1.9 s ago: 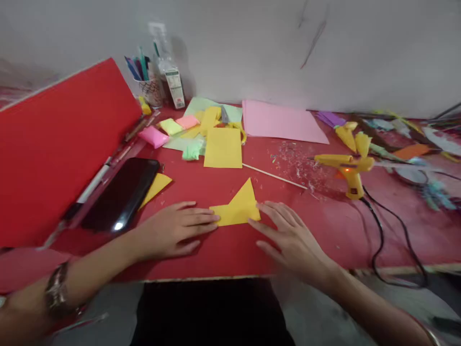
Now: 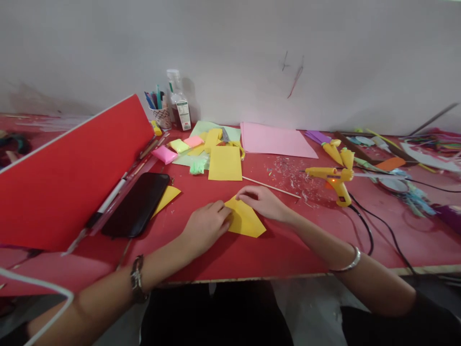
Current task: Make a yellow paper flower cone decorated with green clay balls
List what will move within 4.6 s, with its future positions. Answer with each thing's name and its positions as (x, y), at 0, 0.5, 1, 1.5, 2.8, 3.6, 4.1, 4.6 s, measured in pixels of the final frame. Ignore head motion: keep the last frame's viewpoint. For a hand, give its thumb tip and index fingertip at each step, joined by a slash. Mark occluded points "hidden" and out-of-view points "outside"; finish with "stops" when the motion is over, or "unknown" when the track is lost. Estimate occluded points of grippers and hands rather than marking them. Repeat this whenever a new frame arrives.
folded yellow paper triangle: (243, 220) (242, 220) (243, 221) (243, 222) (227, 215) (220, 212) (229, 222) (246, 236)
yellow paper strip: hidden (238, 204) (242, 206) (243, 203) (221, 182) (208, 149) stops
left hand: (226, 219)/(228, 217) (226, 217)/(227, 201) (224, 216)/(227, 205) (225, 216)/(228, 201) (219, 173)/(209, 184) (210, 203)/(233, 192) (218, 258)/(236, 216) (225, 243)/(230, 242)
right hand: (240, 197)/(236, 202) (243, 201)/(236, 198) (247, 200)/(242, 200) (249, 207)/(244, 206) (235, 199)/(237, 174) (231, 212)/(220, 212) (239, 214)/(235, 222) (265, 231)/(254, 238)

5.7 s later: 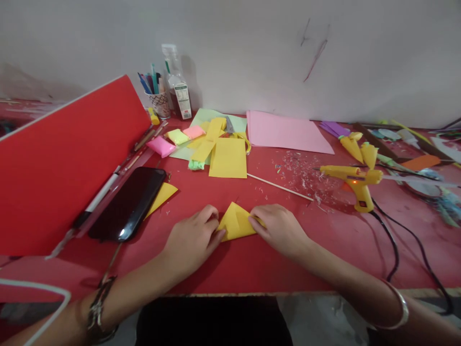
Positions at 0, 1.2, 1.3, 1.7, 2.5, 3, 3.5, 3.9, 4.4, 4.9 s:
folded yellow paper triangle: (236, 223) (234, 224) (234, 224) (231, 224) (237, 225) (236, 220) (237, 213) (236, 206) (235, 202) (237, 179)
left hand: (222, 228)/(214, 234) (211, 238)/(226, 221) (210, 239)/(227, 223) (207, 243)/(228, 221) (209, 244)/(228, 222) (209, 245)/(224, 205) (228, 219)/(239, 206) (227, 197)/(231, 201) (225, 193)/(227, 198) (226, 183)/(213, 183)
right hand: (250, 217)/(254, 225) (252, 217)/(256, 222) (252, 217)/(256, 221) (242, 228)/(234, 224) (275, 241)/(259, 235) (283, 237)/(270, 222) (255, 209)/(253, 212) (262, 200)/(243, 193) (253, 201)/(245, 204) (256, 186)/(262, 191)

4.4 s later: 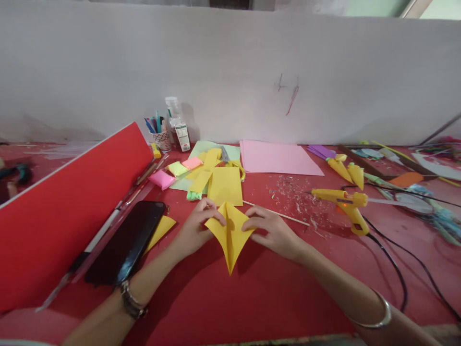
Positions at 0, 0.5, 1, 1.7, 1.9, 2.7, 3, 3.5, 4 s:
folded yellow paper triangle: (230, 234) (231, 211) (227, 206) (236, 213) (236, 215) (241, 219) (239, 224) (232, 228) (232, 225)
left hand: (221, 225)/(223, 229) (221, 215)/(209, 215) (228, 217)/(224, 221) (234, 225)/(232, 232) (233, 223)/(232, 234) (236, 231)/(241, 224) (241, 240)/(244, 230) (236, 232)/(235, 243) (235, 229)/(231, 246)
right hand: (248, 231)/(241, 234) (249, 215)/(256, 220) (248, 214)/(255, 207) (239, 227)/(237, 226) (238, 229)/(234, 226) (239, 230)/(237, 240) (236, 236)/(233, 247) (238, 232)/(231, 237) (238, 229)/(234, 222)

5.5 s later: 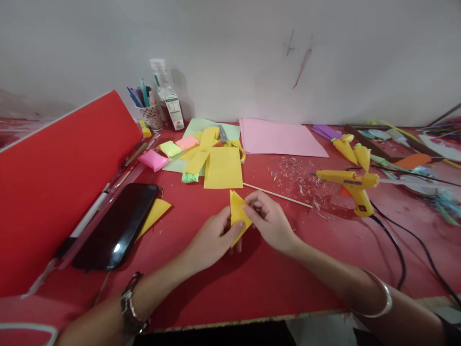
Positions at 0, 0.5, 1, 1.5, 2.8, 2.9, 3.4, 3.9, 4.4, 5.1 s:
left hand: (245, 220)/(242, 228) (242, 213)/(238, 226) (242, 211)/(243, 226) (237, 209)/(235, 229) (236, 217)/(232, 234) (239, 218)/(231, 234) (241, 219)/(243, 239) (229, 206)/(229, 226) (229, 218)/(249, 237) (242, 221)/(237, 242)
right hand: (244, 206)/(245, 209) (241, 210)/(244, 200) (240, 210)/(248, 232) (239, 212)/(246, 234) (241, 218)/(244, 210) (241, 217)/(243, 205) (240, 216)/(251, 235) (240, 231)/(236, 221) (243, 216)/(245, 222) (242, 213)/(244, 213)

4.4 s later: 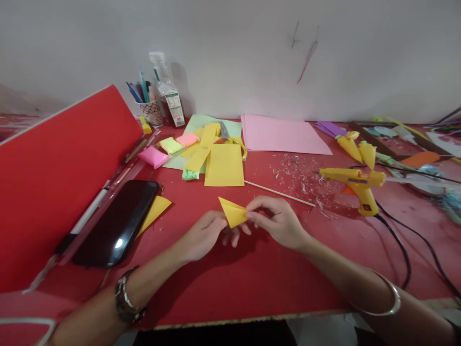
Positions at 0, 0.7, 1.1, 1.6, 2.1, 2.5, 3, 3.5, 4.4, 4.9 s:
folded yellow paper triangle: (233, 212) (232, 211) (231, 209) (232, 223) (231, 228) (228, 210) (229, 206) (233, 204) (226, 214) (225, 212)
left hand: (230, 217)/(250, 235) (243, 219)/(238, 241) (241, 217)/(234, 241) (241, 216)/(231, 227) (231, 207)/(220, 234) (236, 210)/(228, 234) (238, 211)/(224, 239) (235, 213)/(232, 237) (242, 222)/(232, 236) (240, 215)/(237, 241)
right hand: (245, 214)/(247, 220) (243, 212)/(245, 211) (241, 213)/(239, 214) (240, 221)/(244, 233) (236, 224)/(249, 237) (240, 215)/(244, 231) (241, 215)/(243, 230) (243, 212)/(249, 228) (242, 223)/(251, 237) (241, 223)/(247, 239)

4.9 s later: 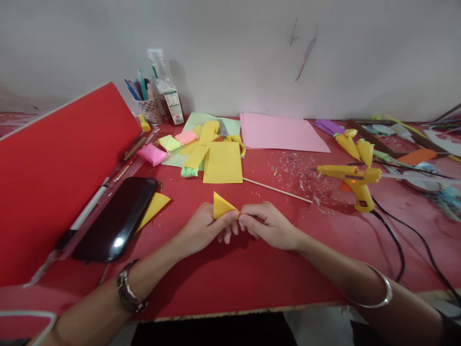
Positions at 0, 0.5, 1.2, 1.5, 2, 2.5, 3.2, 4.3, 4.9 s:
folded yellow paper triangle: (223, 206) (256, 165) (259, 169) (260, 170) stops
yellow rectangular paper sheet: (223, 162) (223, 162) (223, 162) (220, 162) (242, 196) (264, 232) (263, 230) (252, 223) (251, 222)
left hand: (238, 211)/(235, 236) (239, 224)/(245, 236) (235, 212)/(232, 228) (235, 212)/(228, 227) (216, 194)/(216, 201) (244, 247)/(247, 210) (243, 248)/(247, 208) (249, 243)/(243, 201) unknown
right hand: (239, 218)/(245, 234) (263, 180)/(263, 194) (246, 166)/(234, 161) (235, 165)/(232, 165) (267, 187)/(261, 191) (289, 239)/(277, 236) (284, 268)/(265, 233) (249, 217)/(251, 220) (247, 212)/(253, 216)

